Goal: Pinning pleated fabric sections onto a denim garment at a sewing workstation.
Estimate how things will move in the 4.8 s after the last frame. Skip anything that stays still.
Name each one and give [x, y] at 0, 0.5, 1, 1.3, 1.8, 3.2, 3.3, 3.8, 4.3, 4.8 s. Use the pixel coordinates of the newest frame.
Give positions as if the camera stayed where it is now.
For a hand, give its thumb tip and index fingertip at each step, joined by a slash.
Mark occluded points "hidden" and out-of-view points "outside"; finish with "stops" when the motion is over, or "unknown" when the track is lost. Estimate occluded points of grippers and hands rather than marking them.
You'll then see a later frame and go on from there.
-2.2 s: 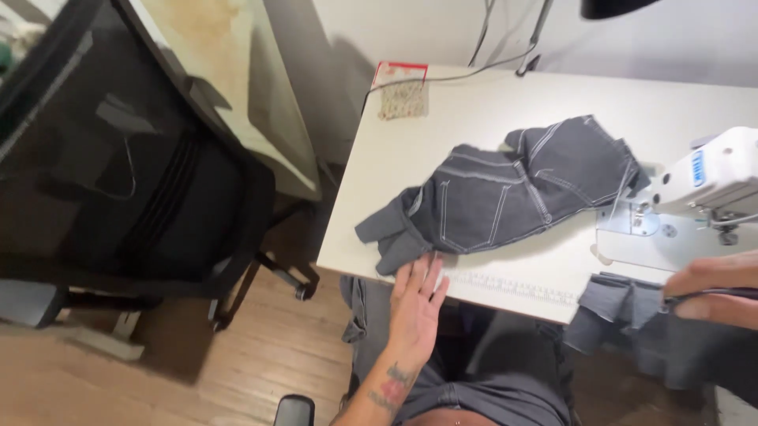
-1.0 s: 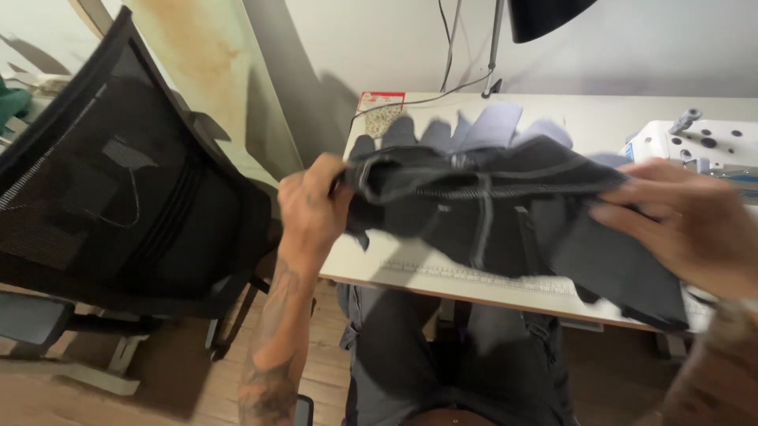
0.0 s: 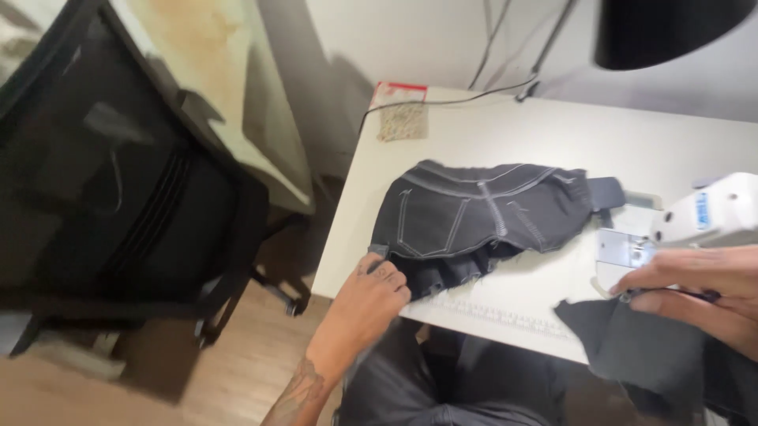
gray pleated fabric strip: [651, 355] [499, 333] [454, 295] [450, 299] [445, 301] [445, 298] [443, 303] [442, 307] [436, 298] [434, 299]
left hand: [390, 295]/[396, 303] [381, 310]/[394, 308] [348, 255]/[389, 254] [374, 261]/[373, 253] [374, 283]/[378, 277] [389, 272]/[369, 317] [388, 274]/[366, 321] [386, 271]/[377, 263] [386, 269]/[382, 264] [396, 266]/[383, 263]
right hand: [634, 300]/[611, 291] [468, 301]/[460, 314] [420, 265]/[408, 270] [423, 268]/[419, 271] [404, 267]/[405, 267] [426, 272]/[425, 267] [419, 279]/[418, 274] [423, 283]/[432, 278] [425, 266]/[450, 259] [423, 269]/[439, 267]

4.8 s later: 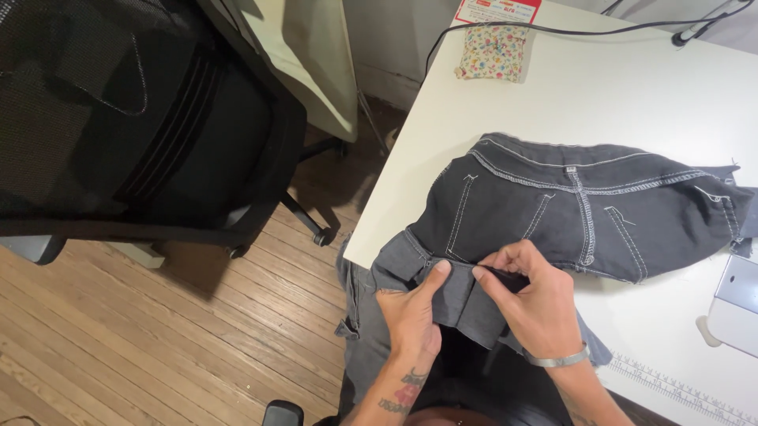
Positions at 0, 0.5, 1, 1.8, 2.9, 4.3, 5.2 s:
dark denim garment with white stitching: [571, 212] [572, 213] [571, 212] [568, 211] [568, 215] [550, 215] [570, 214]
gray pleated fabric strip: [486, 310] [486, 317] [489, 319] [489, 313] [493, 316] [512, 308] [532, 311]
floral pincushion: [494, 53] [494, 53] [494, 53] [494, 53] [494, 53] [488, 56] [478, 63]
left hand: [447, 261]/[430, 249] [447, 260]/[425, 245] [420, 258]/[406, 254] [427, 264]/[404, 247] [434, 270]/[407, 249] [436, 261]/[410, 252] [439, 256]/[422, 246]
right hand: [479, 271]/[500, 273] [467, 278]/[475, 261] [474, 283]/[474, 285] [465, 270]/[465, 269] [488, 289]/[512, 289] [501, 33]/[502, 29] [467, 286]/[462, 281]

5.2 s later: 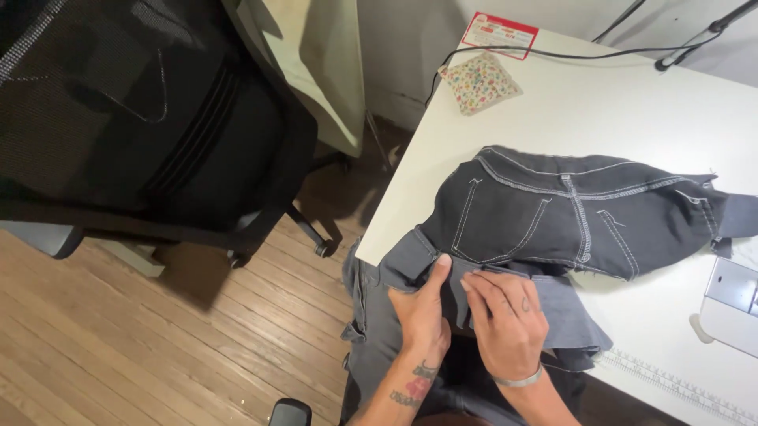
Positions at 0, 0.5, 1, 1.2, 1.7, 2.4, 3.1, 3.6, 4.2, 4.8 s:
dark denim garment with white stitching: [566, 217] [565, 215] [565, 216] [564, 216] [566, 217] [565, 216] [562, 218] [554, 216] [556, 211] [541, 219]
gray pleated fabric strip: [533, 305] [542, 305] [539, 306] [537, 306] [543, 307] [543, 306] [496, 308] [477, 309] [480, 319] [483, 322]
sewing pin: [464, 278] [476, 275] [467, 276] [463, 271] [475, 273] [480, 271] [447, 265] stops
left hand: [444, 255]/[427, 247] [445, 255]/[425, 246] [447, 256]/[428, 247] [447, 256]/[427, 245] [451, 261]/[425, 246] [457, 268]/[442, 260] [429, 258]/[403, 244] [401, 252]/[403, 243] [391, 419]/[476, 323] [382, 342]/[453, 286]
right hand: [472, 280]/[468, 276] [482, 278]/[479, 278] [469, 278]/[470, 274] [465, 275]/[466, 270] [483, 274]/[480, 272] [487, 272]/[486, 273] [505, 292]/[510, 268] [489, 310]/[497, 299] [481, 322]/[489, 304] [502, 324]/[498, 311]

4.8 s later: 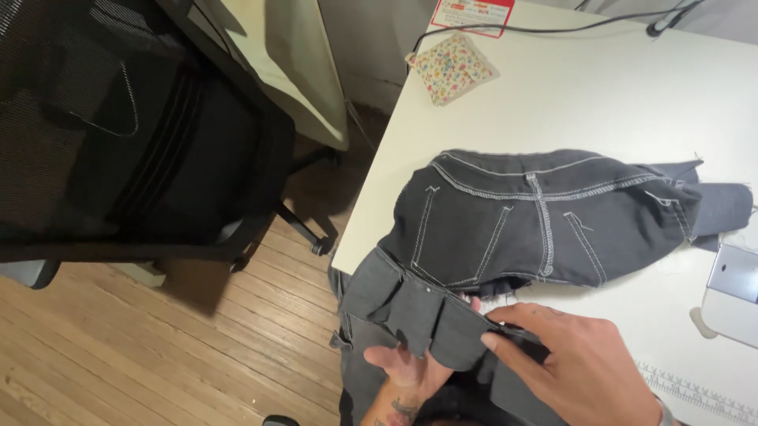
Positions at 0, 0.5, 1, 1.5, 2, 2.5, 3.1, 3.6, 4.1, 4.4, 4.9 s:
gray pleated fabric strip: [474, 337] [492, 322] [492, 315] [491, 318] [495, 334] [501, 307] [505, 299] stops
sewing pin: hidden hidden hidden hidden hidden hidden hidden hidden hidden [478, 57] [485, 282]
left hand: [369, 364]/[443, 297] [389, 367]/[452, 294] [427, 334]/[462, 290] [468, 281]/[465, 277] [459, 288]/[453, 287] [454, 281]/[439, 272] [460, 276]/[451, 279] [458, 275]/[437, 263] [458, 275]/[430, 260] [454, 274]/[425, 263] [457, 272]/[438, 260]
right hand: [493, 340]/[490, 325] [503, 298]/[504, 289] [498, 284]/[508, 278] [487, 284]/[498, 272] [531, 337]/[532, 319] [551, 273]/[549, 267] [467, 321]/[459, 287] [475, 46]/[469, 42] [477, 43]/[469, 46] [483, 57]/[487, 60] [491, 295]/[493, 286]

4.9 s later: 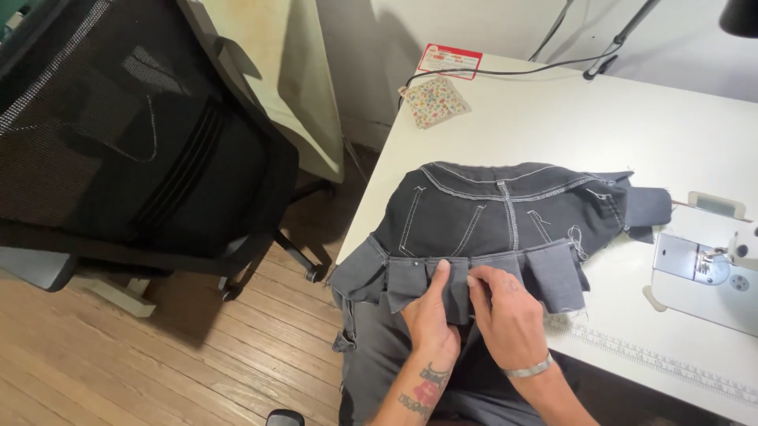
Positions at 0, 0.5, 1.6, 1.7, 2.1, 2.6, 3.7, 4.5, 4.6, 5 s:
dark denim garment with white stitching: [500, 215] [500, 214] [499, 211] [499, 211] [498, 212] [498, 214] [486, 216] [474, 232] [481, 225] [477, 226]
gray pleated fabric strip: [486, 284] [487, 279] [479, 282] [479, 284] [477, 285] [478, 287] [447, 280] [445, 316] [454, 308] [452, 303]
sewing pin: [469, 275] [464, 273] [466, 265] [467, 264] [474, 261] [469, 264] [459, 234] stops
left hand: [444, 262]/[427, 257] [447, 262]/[427, 256] [436, 260]/[422, 254] [436, 260]/[422, 255] [443, 261]/[445, 265] [442, 265]/[449, 264] [382, 264]/[412, 257] [410, 337]/[456, 329] [394, 330]/[449, 281] [392, 308]/[443, 286]
right hand: [474, 281]/[475, 274] [468, 280]/[468, 275] [472, 266]/[467, 269] [474, 266]/[468, 271] [478, 260]/[472, 266] [470, 266]/[467, 268] [509, 292]/[516, 281] [505, 314]/[501, 310] [516, 307]/[510, 304] [519, 301]/[518, 288]

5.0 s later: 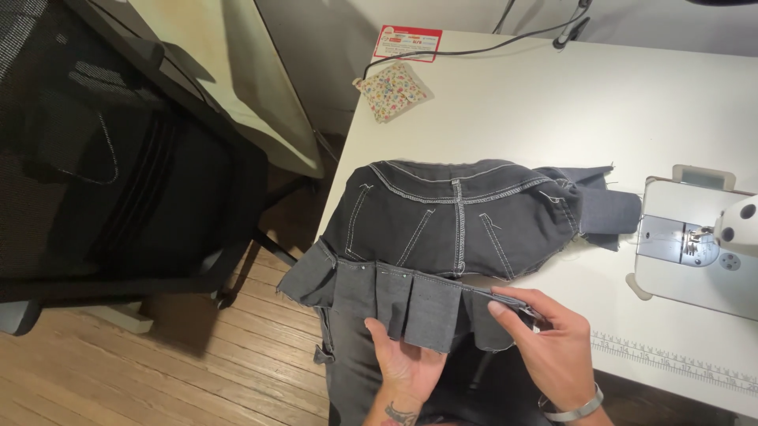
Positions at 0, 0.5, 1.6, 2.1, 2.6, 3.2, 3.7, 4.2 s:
dark denim garment with white stitching: [452, 222] [454, 215] [452, 215] [452, 212] [453, 209] [452, 212] [452, 208] [437, 210]
gray pleated fabric strip: [429, 310] [430, 296] [428, 295] [436, 292] [432, 281] [422, 278] [419, 273] [417, 281]
left hand: [367, 319]/[423, 287] [359, 308]/[404, 276] [388, 290]/[418, 275] [382, 335]/[417, 280] [422, 269]/[407, 257] [436, 266]/[435, 267] [436, 261]/[430, 266] [421, 259]/[400, 257]
right hand: [495, 306]/[494, 292] [498, 276]/[503, 274] [498, 297]/[503, 284] [499, 263]/[500, 264] [495, 265]/[504, 262] [447, 304]/[437, 270] [448, 307]/[436, 274] [444, 152]/[440, 141]

